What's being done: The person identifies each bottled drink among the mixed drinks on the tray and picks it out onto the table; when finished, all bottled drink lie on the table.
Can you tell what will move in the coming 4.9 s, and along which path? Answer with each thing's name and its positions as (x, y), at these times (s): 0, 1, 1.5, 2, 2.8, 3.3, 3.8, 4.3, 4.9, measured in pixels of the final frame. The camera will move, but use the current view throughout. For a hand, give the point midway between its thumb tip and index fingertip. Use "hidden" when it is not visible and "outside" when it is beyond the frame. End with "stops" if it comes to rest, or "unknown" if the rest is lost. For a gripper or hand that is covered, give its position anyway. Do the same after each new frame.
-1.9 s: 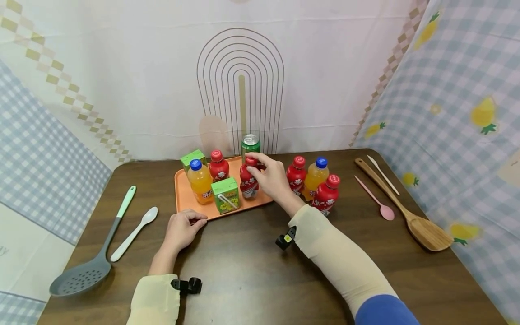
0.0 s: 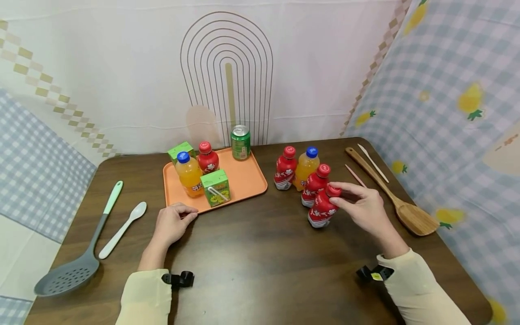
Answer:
red drink bottle with red cap: (209, 161) (209, 161) (209, 161) (209, 161) (209, 161) (209, 161) (209, 161) (209, 161) (223, 163)
right hand: (332, 192) (332, 193) (333, 193) (332, 192) (257, 183) (213, 151) (202, 148) (203, 148) (217, 147)

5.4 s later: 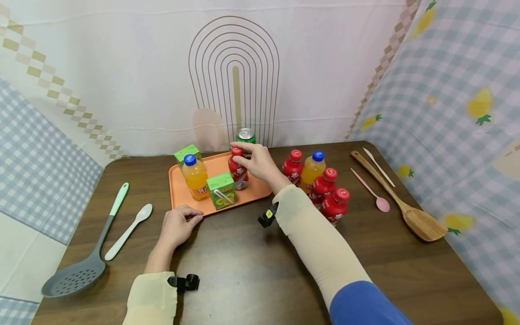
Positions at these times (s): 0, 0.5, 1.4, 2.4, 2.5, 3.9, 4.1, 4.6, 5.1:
red drink bottle with red cap: (238, 170) (245, 175) (245, 176) (273, 191) (278, 192) (294, 194) (295, 193) stops
right hand: (234, 151) (242, 155) (242, 155) (274, 170) (279, 172) (294, 175) (297, 177) (300, 178) (301, 177)

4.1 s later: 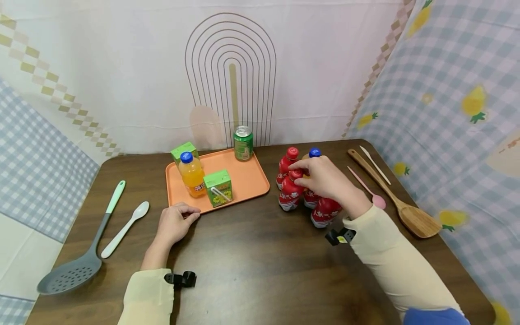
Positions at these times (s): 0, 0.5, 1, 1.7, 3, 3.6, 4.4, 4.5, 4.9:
right hand: (293, 175) (296, 176) (298, 174) (300, 173) (269, 171) (193, 160) (187, 158) (187, 158) (194, 155)

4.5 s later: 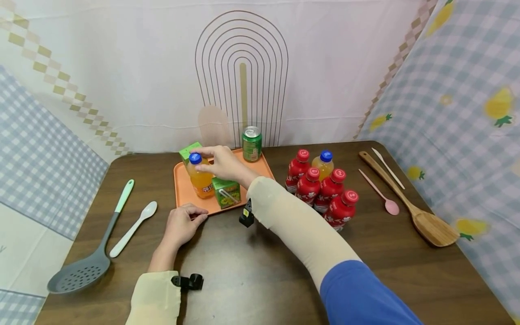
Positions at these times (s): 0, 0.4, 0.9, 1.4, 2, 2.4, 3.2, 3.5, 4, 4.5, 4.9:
orange soda bottle with blue cap: (201, 176) (208, 174) (223, 166) (239, 168) (248, 175) (252, 179) (252, 179) (252, 179) (252, 181) (265, 187) (283, 197)
right hand: (195, 159) (202, 156) (220, 151) (235, 149) (247, 155) (252, 159) (251, 156) (249, 159) (251, 160) (266, 165) (285, 176)

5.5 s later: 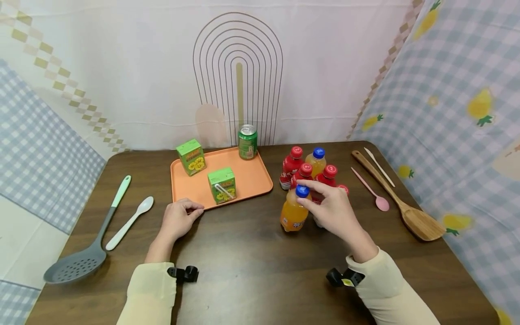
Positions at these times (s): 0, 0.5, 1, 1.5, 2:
orange soda bottle with blue cap: (295, 210) (305, 211) stops
right hand: (298, 190) (308, 194) stops

